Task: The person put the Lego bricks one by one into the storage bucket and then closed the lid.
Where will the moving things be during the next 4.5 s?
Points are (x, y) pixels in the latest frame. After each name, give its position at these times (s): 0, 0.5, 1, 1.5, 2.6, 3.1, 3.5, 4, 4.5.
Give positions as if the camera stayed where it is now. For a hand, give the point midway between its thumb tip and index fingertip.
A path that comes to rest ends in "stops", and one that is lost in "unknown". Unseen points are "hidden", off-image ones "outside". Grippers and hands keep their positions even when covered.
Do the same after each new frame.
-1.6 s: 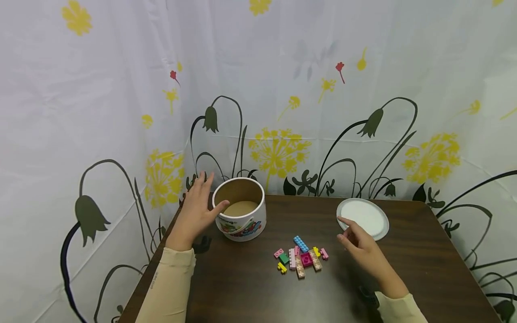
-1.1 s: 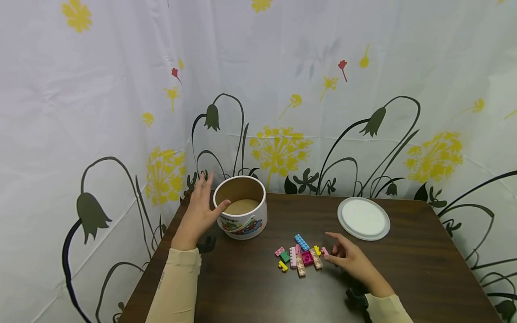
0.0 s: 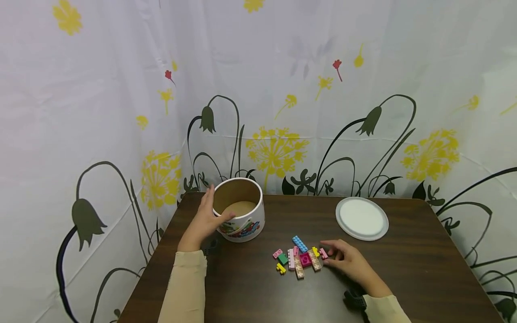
small pink Lego brick: (323, 253) (323, 254) (325, 252) (324, 240) (256, 180) (237, 191) (237, 190) hidden hidden
right hand: (311, 250) (309, 252) (312, 251) (311, 237) (246, 182) (226, 192) (227, 191) (227, 190) (222, 202)

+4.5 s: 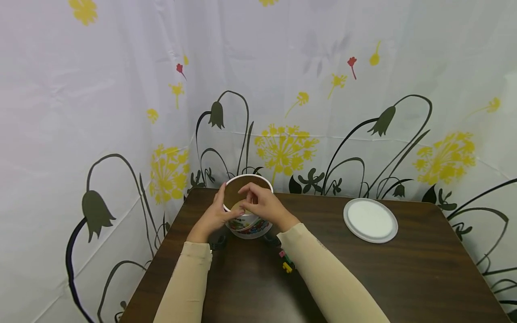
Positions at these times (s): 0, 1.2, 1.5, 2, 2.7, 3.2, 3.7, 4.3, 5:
long beige patterned Lego brick: (322, 261) (322, 261) (322, 261) (322, 261) (325, 255) (325, 253) (326, 252) (323, 222) (266, 185)
right hand: (231, 199) (307, 237) (312, 251) (309, 258) (314, 253) (314, 251) (315, 250) (311, 221) (256, 183)

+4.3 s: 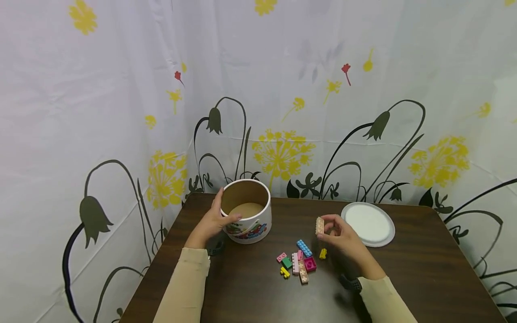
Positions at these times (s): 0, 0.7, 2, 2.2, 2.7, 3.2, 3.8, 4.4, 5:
long beige patterned Lego brick: (320, 226) (263, 189) (246, 216) stops
right hand: (308, 225) (253, 188) (236, 183) (236, 184) (241, 187) (254, 185) (281, 197) (308, 216) (321, 237)

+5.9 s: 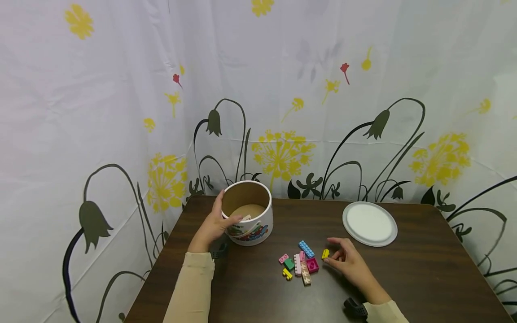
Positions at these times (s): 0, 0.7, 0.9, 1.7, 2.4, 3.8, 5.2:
small yellow Lego brick: (326, 254) (325, 255) (326, 255) (330, 249) (332, 235) (245, 182) hidden
right hand: (314, 248) (312, 253) (313, 254) (319, 246) (319, 234) (238, 181) (237, 184)

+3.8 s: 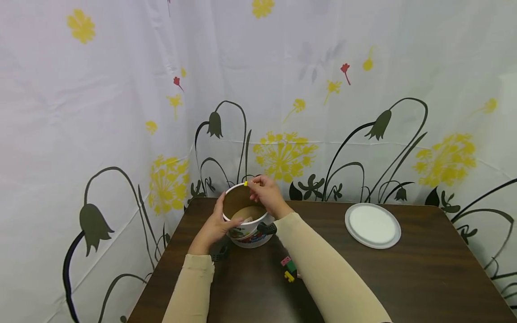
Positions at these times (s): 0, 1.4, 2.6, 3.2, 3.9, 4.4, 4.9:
right hand: (239, 183) (238, 186) (286, 219) (310, 251) (305, 265) stops

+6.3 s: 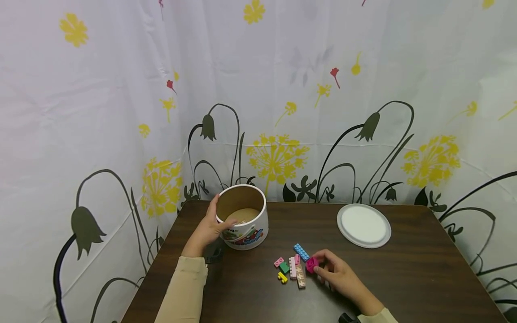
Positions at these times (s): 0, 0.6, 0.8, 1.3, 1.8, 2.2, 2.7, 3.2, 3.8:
square magenta Lego brick: (312, 265) (316, 261) (316, 260) (315, 259) (299, 227) (267, 199) (241, 184) (240, 191) (234, 220)
right hand: (302, 261) (303, 260) (302, 260) (302, 259) (286, 225) (257, 197) (231, 184) stops

